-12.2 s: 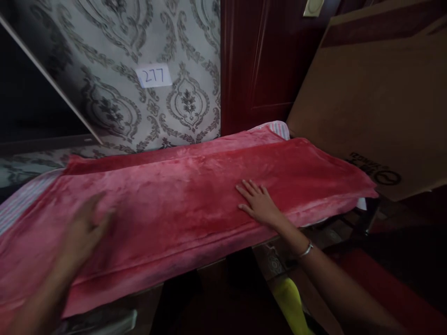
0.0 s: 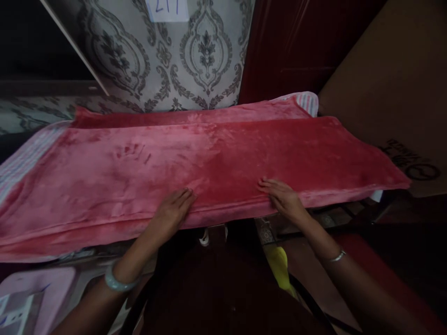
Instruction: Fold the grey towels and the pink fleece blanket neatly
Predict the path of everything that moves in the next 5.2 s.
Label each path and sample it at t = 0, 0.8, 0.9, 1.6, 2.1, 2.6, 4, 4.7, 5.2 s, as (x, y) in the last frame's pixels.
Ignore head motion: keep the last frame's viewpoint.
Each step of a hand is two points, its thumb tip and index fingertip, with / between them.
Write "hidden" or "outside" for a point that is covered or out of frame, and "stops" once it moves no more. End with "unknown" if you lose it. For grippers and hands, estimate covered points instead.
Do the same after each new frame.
pink fleece blanket: (208, 166) (208, 166) (208, 166) (208, 166) (150, 178) (160, 183) (209, 168) (242, 163) (238, 164)
left hand: (181, 206)/(195, 195) (140, 229)/(148, 214) (130, 223)/(141, 211) (90, 231)/(85, 219) outside outside (163, 202)/(169, 192) (209, 202)/(216, 194) (174, 188)/(169, 168)
right hand: (269, 193)/(256, 188) (217, 202)/(209, 191) (210, 194)/(203, 190) (155, 205)/(142, 195) (154, 205)/(141, 195) (145, 205)/(136, 189) (169, 121)/(170, 105) (202, 132)/(200, 123) unknown

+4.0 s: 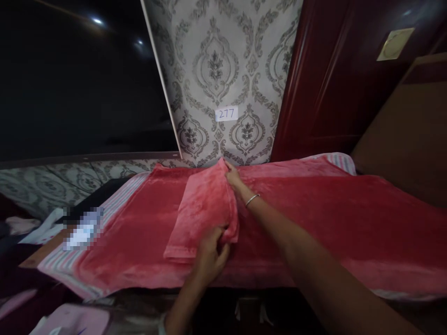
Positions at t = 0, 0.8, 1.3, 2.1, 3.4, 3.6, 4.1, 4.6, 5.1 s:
pink fleece blanket: (262, 216) (291, 215) (286, 215) (279, 217) (263, 215) (262, 215) (240, 206) (175, 195) (198, 222)
left hand: (226, 242)/(230, 234) (261, 252)/(267, 245) (227, 231)/(223, 212) (219, 223)/(215, 206) (193, 225)/(189, 219) (197, 230)/(196, 227) (200, 238)/(199, 219) (115, 205)/(108, 189) (175, 244)/(171, 223)
right hand: (223, 174)/(224, 162) (246, 183)/(244, 175) unknown

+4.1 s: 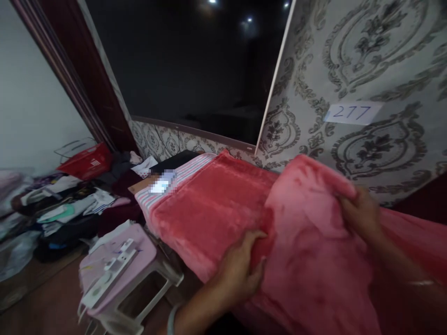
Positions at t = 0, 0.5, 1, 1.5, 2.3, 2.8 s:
pink fleece blanket: (342, 261) (265, 205) (255, 231) (264, 239) (293, 250) (299, 256)
left hand: (262, 261)/(266, 236) (194, 179)/(192, 160) (224, 238)/(226, 215) (226, 248)/(237, 226) (239, 181)/(234, 175) (240, 186)/(238, 178)
right hand: (335, 191)/(337, 192) (275, 127)/(281, 120) (246, 184)/(248, 177) (283, 193)/(285, 186) outside outside

